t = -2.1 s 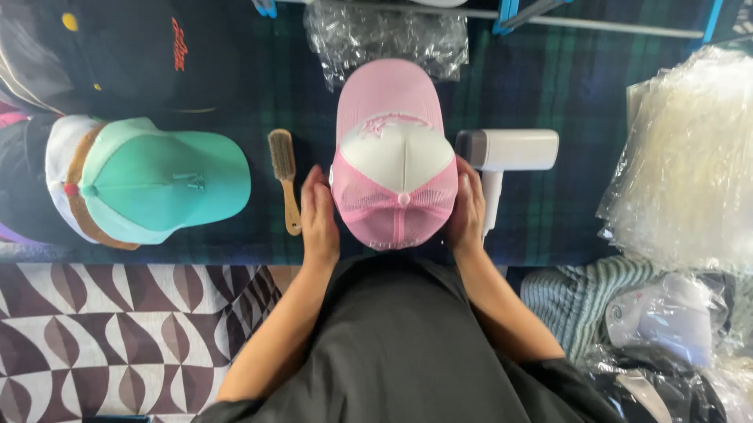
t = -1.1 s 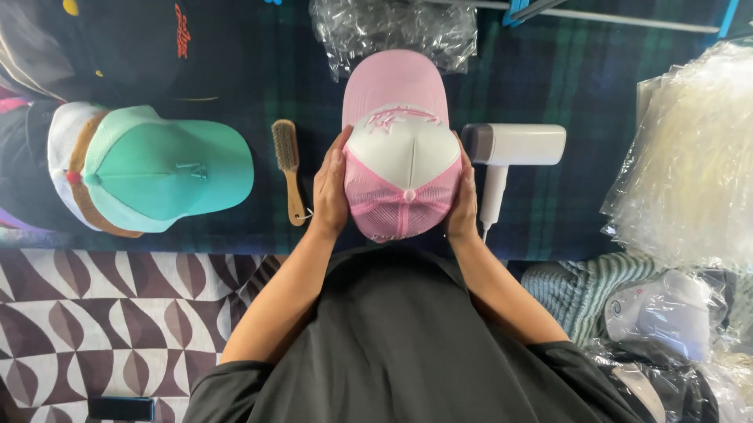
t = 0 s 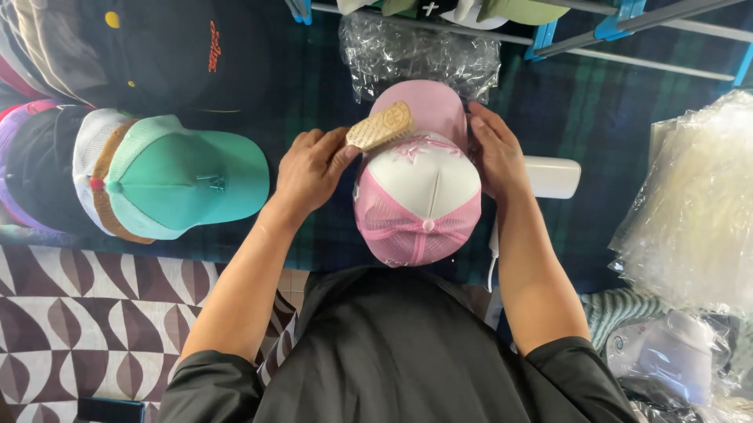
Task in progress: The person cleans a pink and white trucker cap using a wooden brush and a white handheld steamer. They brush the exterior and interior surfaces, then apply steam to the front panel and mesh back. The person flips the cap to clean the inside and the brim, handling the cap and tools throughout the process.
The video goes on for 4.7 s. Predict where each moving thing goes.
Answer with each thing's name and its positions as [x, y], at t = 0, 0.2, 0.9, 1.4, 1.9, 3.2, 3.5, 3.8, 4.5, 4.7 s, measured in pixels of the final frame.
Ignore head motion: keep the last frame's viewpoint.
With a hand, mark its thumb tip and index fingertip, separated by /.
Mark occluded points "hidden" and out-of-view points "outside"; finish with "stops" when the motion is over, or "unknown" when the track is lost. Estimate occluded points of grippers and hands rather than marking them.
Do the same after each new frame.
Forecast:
wooden brush: [362, 135] [329, 100] [378, 79] [547, 125] [447, 89] [467, 133] [523, 130] [513, 132] [474, 183] [467, 143]
left hand: [357, 149]/[349, 133] [325, 115]/[315, 119] [374, 95]/[356, 97] [407, 116]/[411, 85] [359, 132]/[365, 122] [363, 128]/[368, 116] [362, 130]/[366, 117] [371, 226]/[339, 178] [405, 270]/[360, 208] [406, 270]/[364, 209]
right hand: [475, 121]/[471, 107] [465, 123]/[465, 106] [461, 131]/[460, 110] [484, 117]/[490, 93] [454, 123]/[464, 89] [475, 159]/[473, 135] [523, 158]/[536, 135] [522, 164]/[527, 132] [497, 194]/[488, 177] [485, 163]/[494, 165]

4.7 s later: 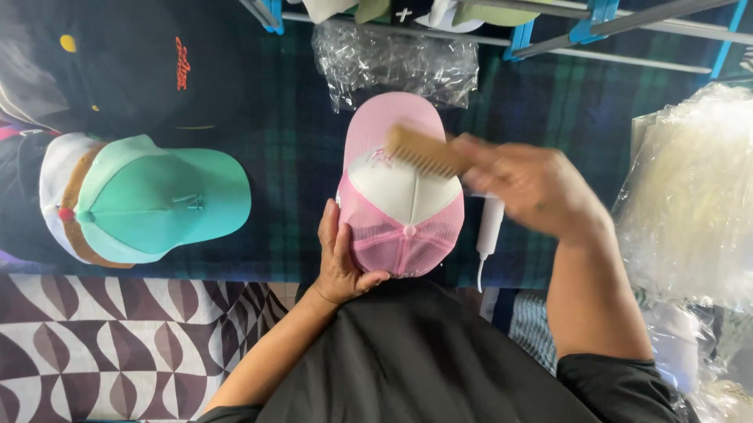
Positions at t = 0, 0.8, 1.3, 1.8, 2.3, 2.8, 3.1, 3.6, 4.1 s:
pink and white trucker cap: [399, 188] [400, 188] [400, 187] [397, 189] [396, 188] [396, 187] [399, 192] [395, 205] [402, 212]
wooden brush: [440, 159] [482, 164] [489, 232] [498, 165] [536, 199] [465, 281] [475, 329] stops
left hand: [390, 281]/[343, 223] [386, 279]/[342, 223] [386, 278]/[340, 222] [385, 279]/[338, 223] [385, 277]/[339, 221] [329, 233]/[314, 199] [327, 213]/[337, 184] [330, 224]/[341, 191] [316, 230]/[304, 200]
right hand: [461, 175]/[471, 176] [426, 157]/[408, 141] [453, 234]/[452, 215] [480, 180]/[476, 162] [516, 189]/[519, 167] [453, 249]/[462, 241] [473, 212]/[443, 196] [465, 229]/[438, 220] [488, 234]/[521, 219]

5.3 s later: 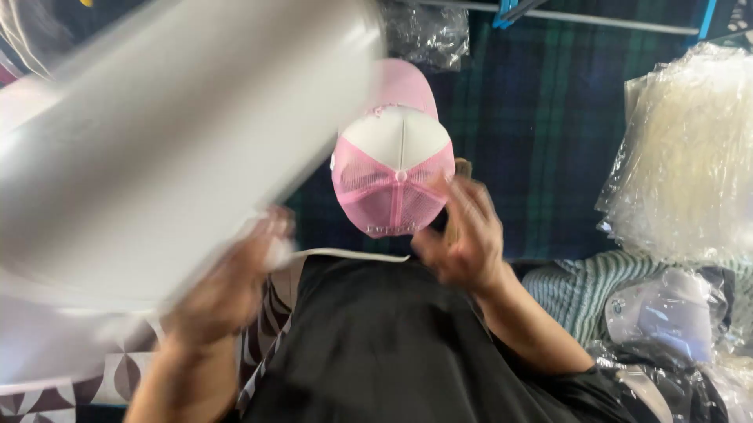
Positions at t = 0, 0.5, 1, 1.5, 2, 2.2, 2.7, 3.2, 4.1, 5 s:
pink and white trucker cap: [393, 150] [387, 145] [389, 136] [382, 136] [379, 139] [378, 142] [380, 136] [375, 130] [379, 137] [379, 137]
white handheld steamer: [177, 165] [333, 157] [358, 158] [339, 95] [347, 98] [364, 92] [323, 91] [409, 167] [343, 97] [283, 121]
left hand: [269, 261]/[278, 232] [297, 193]/[288, 161] [332, 159]/[315, 116] [304, 78]/[299, 83] [297, 80]/[297, 85] [312, 77]/[311, 81] [287, 95]/[281, 88] [351, 162]/[318, 132] [296, 85]/[294, 89] [248, 126]/[241, 129]
right hand: [419, 236]/[446, 180] [432, 160]/[439, 129] [434, 152]/[433, 128] [430, 151]/[433, 123] [430, 150]/[433, 122] [429, 152]/[434, 122] [429, 152]/[435, 123] [430, 149]/[433, 143] [431, 152]/[435, 122] [431, 153]/[439, 125]

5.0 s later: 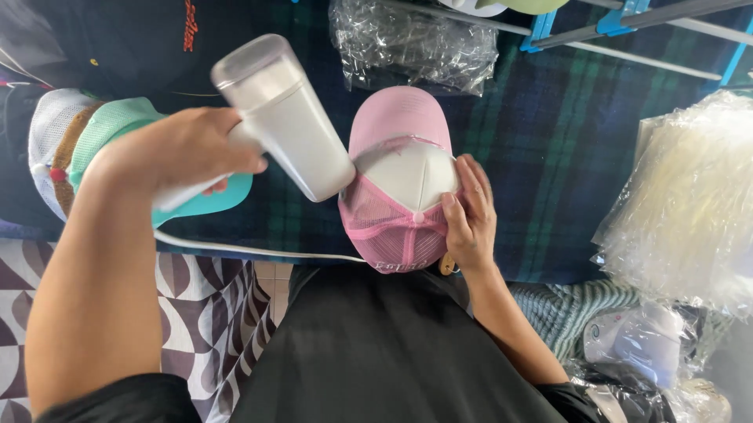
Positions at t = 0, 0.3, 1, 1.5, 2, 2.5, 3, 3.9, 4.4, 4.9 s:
pink and white trucker cap: [400, 181] [396, 166] [396, 166] [406, 180] [410, 174] [410, 172] [412, 173] [411, 184] [406, 187] [404, 182]
white handheld steamer: [286, 123] [420, 244] [588, 229] [450, 143] [484, 95] [487, 100] [489, 103] [523, 130] [476, 178] [473, 200]
left hand: [260, 164]/[249, 160] [395, 315]/[422, 279] [411, 252]/[368, 210] [408, 263]/[346, 202] stops
right hand: [451, 198]/[462, 167] [451, 355]/[468, 335] [618, 263]/[595, 282] [492, 197]/[500, 168] [516, 116]/[502, 123] [525, 111]/[506, 108] [524, 109]/[510, 113] [550, 159]/[537, 158] [496, 227]/[512, 211] [501, 246]/[523, 218]

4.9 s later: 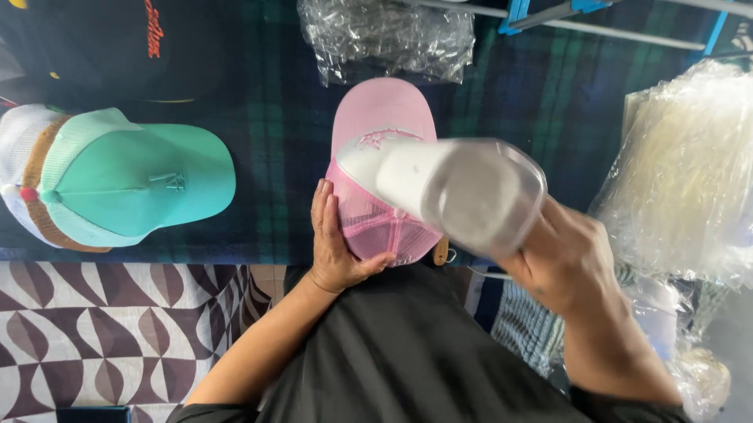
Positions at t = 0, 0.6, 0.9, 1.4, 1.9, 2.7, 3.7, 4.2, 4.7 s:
white handheld steamer: [453, 188] [483, 98] [527, 119] [474, 85] [488, 95] [439, 56] [497, 126] [405, 58] [477, 84]
right hand: [483, 233]/[504, 203] [503, 122]/[496, 118] [544, 170]/[541, 169] [509, 126]/[502, 114] [522, 123]/[513, 115] [454, 88]/[476, 98] [506, 157]/[510, 170] [426, 99]/[446, 72] [483, 125]/[504, 120]

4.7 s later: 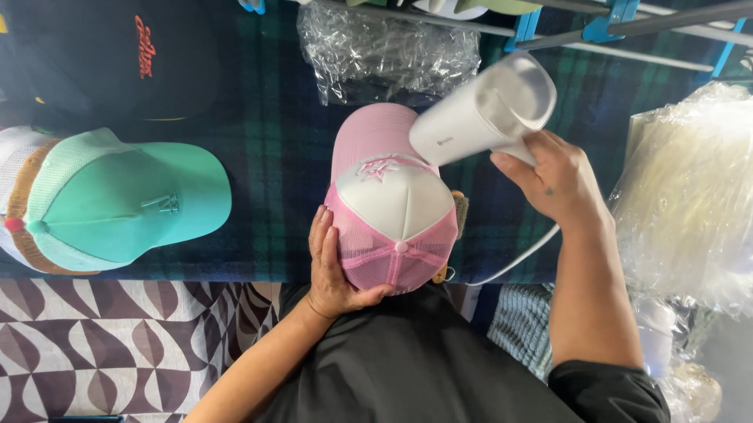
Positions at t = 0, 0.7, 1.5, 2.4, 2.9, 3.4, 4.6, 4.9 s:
pink and white trucker cap: [389, 200] [391, 205] [393, 206] [394, 205] [404, 222] [404, 222] [394, 204] [394, 203]
white handheld steamer: [485, 113] [481, 109] [424, 84] [449, 87] [550, 202] [285, 242] [441, 82] [324, 106]
left hand: [395, 292]/[330, 226] [394, 292]/[330, 225] [394, 293]/[330, 227] [394, 291]/[330, 227] [394, 293]/[332, 238] [367, 301]/[380, 271] [407, 126]/[383, 111] [313, 147]/[289, 143]
right hand: [490, 156]/[511, 150] [489, 154]/[504, 156] [446, 128]/[461, 103] [459, 124]/[479, 129] [537, 240]/[534, 254] [360, 387]/[366, 344] [417, 247]/[439, 209] [416, 247]/[437, 210]

